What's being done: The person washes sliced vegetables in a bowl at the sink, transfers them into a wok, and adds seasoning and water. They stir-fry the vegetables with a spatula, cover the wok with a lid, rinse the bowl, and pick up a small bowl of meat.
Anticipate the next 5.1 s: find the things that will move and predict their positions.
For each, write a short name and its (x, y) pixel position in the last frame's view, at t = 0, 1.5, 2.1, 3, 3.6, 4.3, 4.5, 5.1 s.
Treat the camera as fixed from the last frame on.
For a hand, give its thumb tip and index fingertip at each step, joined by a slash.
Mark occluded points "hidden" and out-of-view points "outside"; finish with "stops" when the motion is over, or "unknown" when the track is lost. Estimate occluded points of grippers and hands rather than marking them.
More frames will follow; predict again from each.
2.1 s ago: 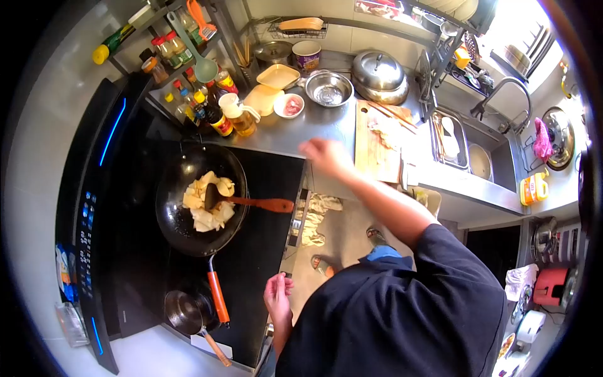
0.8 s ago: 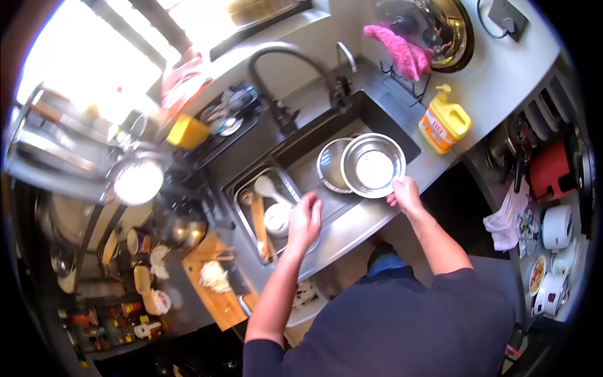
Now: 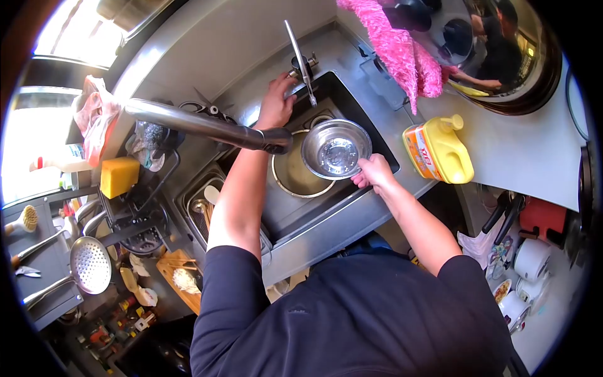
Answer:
stainless steel bowl: (336, 149) (298, 131) (294, 130) (331, 127) (327, 130) (323, 126) (319, 125) (320, 122)
left hand: (292, 95)/(291, 76) (285, 152)/(282, 146) (280, 152)/(279, 153) (295, 94)/(298, 85) (294, 91)/(293, 78) (295, 90)/(290, 74) stops
right hand: (359, 160)/(357, 170) (338, 148)/(332, 151) (325, 154)/(321, 161) (346, 146)/(342, 146) (345, 148)/(345, 143) (343, 146)/(342, 141) (338, 146)/(336, 142) (341, 143)/(339, 138)

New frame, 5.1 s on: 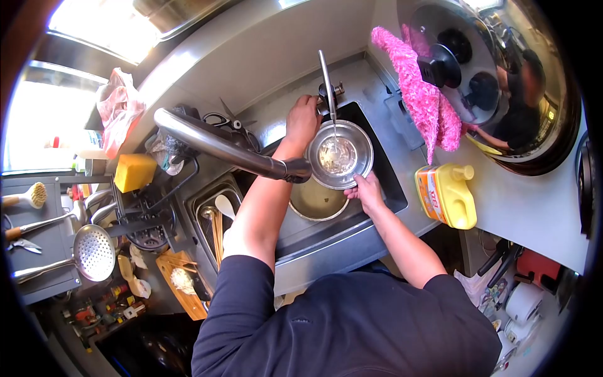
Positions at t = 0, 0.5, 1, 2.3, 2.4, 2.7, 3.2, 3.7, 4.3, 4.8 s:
stainless steel bowl: (339, 155) (340, 157) (341, 156) (326, 201) (305, 219) (241, 293) (169, 356) (145, 351) (143, 350) (142, 345)
left hand: (318, 117)/(317, 99) (319, 116)/(317, 99) (320, 116)/(317, 100) (271, 241)/(272, 236) (256, 287)/(259, 283) (261, 350)/(264, 348) outside/(305, 376) (306, 374)/(314, 371) outside outside
right hand: (355, 175)/(354, 169) (357, 177)/(355, 172) (359, 176)/(357, 171) (356, 209)/(353, 204) (338, 223)/(335, 219) (269, 292)/(272, 290) (171, 355)/(175, 354) (140, 350)/(142, 346) (139, 352)/(131, 347) (144, 344)/(145, 343)

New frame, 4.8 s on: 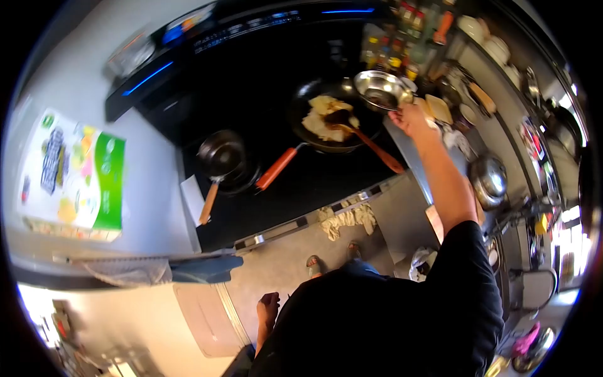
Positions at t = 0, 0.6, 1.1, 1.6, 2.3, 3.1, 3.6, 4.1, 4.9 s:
stainless steel bowl: (383, 90) (457, 161) stops
wooden spatula: (365, 139) (365, 139) (365, 139) (361, 121) (351, 121) (383, 135) (378, 124) (371, 118) (360, 131)
left hand: (276, 294)/(276, 296) (305, 231)/(299, 228) (288, 181)/(273, 164) (280, 182)/(273, 171) (280, 181)/(271, 170) (282, 178)/(272, 171) (279, 187)/(266, 176) (290, 234)/(278, 236) (336, 237)/(325, 230)
right hand: (399, 104)/(395, 105) (458, 175)/(456, 175) (451, 169)/(447, 170) (392, 139)/(390, 130) (384, 138)/(382, 129) (414, 139)/(410, 133) (410, 131)/(410, 128) (397, 134)/(396, 127) (387, 165)/(390, 153)

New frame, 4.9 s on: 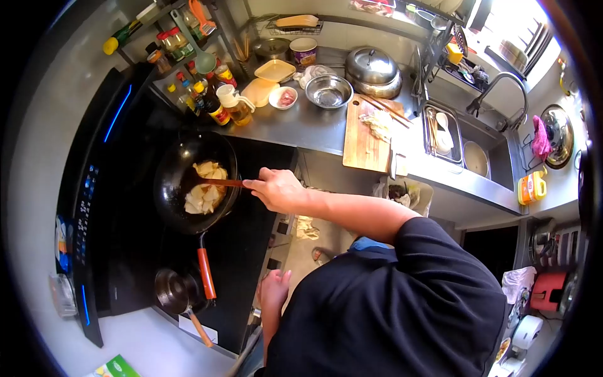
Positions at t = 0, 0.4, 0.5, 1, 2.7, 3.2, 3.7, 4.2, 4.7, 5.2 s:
wooden spatula: (221, 181) (238, 170) (231, 169) (216, 177) (389, 142) stops
steel wok lid: (557, 137) (557, 137) (557, 137) (557, 137) (557, 137) (557, 133) (528, 130) (259, 137) (188, 180) (199, 180)
left hand: (289, 272)/(279, 273) (308, 254)/(296, 258) (308, 253)/(296, 257) (293, 273)/(286, 278) (364, 254)/(363, 266) (366, 264)/(362, 278) (349, 274)/(346, 285) (304, 293)/(312, 300) (315, 309)/(321, 313) (312, 316)/(319, 317)
right hand: (256, 195)/(247, 185) (269, 180)/(260, 169) (267, 175)/(258, 166) (247, 179)/(239, 171) (548, 123)/(540, 119) (549, 114)/(546, 111) (519, 138)/(517, 132) (287, 123)/(279, 108) (176, 158)/(176, 158) (187, 169)/(182, 167)

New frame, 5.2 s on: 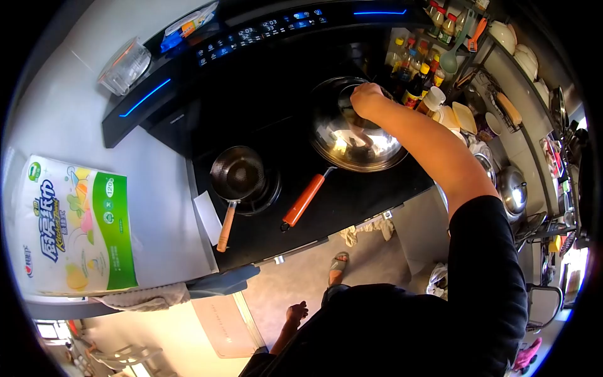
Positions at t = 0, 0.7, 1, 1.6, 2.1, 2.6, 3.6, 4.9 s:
small white bowl of meat: (458, 143) (458, 143) (458, 143) (458, 143) (458, 143) (458, 143) (458, 143) (483, 195)
stove control knob: hidden hidden hidden (391, 214) (391, 215) (394, 216) (425, 226) hidden
left hand: (305, 301)/(307, 306) (316, 281)/(315, 289) (373, 226)/(377, 231) (385, 213)/(388, 217) (384, 214)/(392, 216) (387, 215)/(394, 216) (446, 217)/(444, 226) (483, 203)/(482, 197)
right hand: (366, 109)/(362, 103) (380, 100)/(367, 80) (473, 203)/(479, 187) (460, 309)/(462, 303) (461, 313)/(463, 308) (460, 311)/(463, 305) (486, 321)/(488, 317) (405, 368)/(402, 368)

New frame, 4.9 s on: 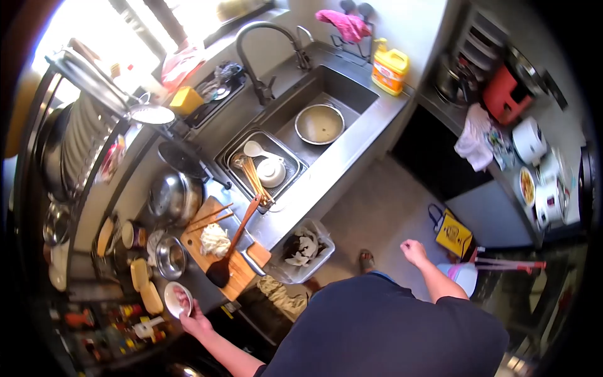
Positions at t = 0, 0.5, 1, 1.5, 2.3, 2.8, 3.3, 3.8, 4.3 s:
small white bowl of meat: (178, 300) (242, 257) (255, 198) (257, 188) (273, 155) (384, 123) (462, 169) stops
grey cabinet door: (490, 215) (490, 215) (490, 215) (490, 215) (490, 215) (490, 215) (498, 219) (493, 236) (493, 256)
left hand: (183, 308)/(180, 300) (247, 275)/(238, 265) (257, 213)/(246, 208) (259, 203)/(249, 199) (263, 163)/(266, 161) (375, 120)/(371, 121) (459, 166)/(451, 166) (457, 171)/(449, 170) (453, 169)/(448, 168)
right hand: (402, 246)/(403, 245) (282, 95)/(274, 82) (271, 89)/(271, 81) (266, 102)/(275, 80) (342, 130)/(346, 132) (480, 205)/(493, 205) (495, 193)/(504, 187) (488, 225)/(496, 217) (493, 261)/(490, 263)

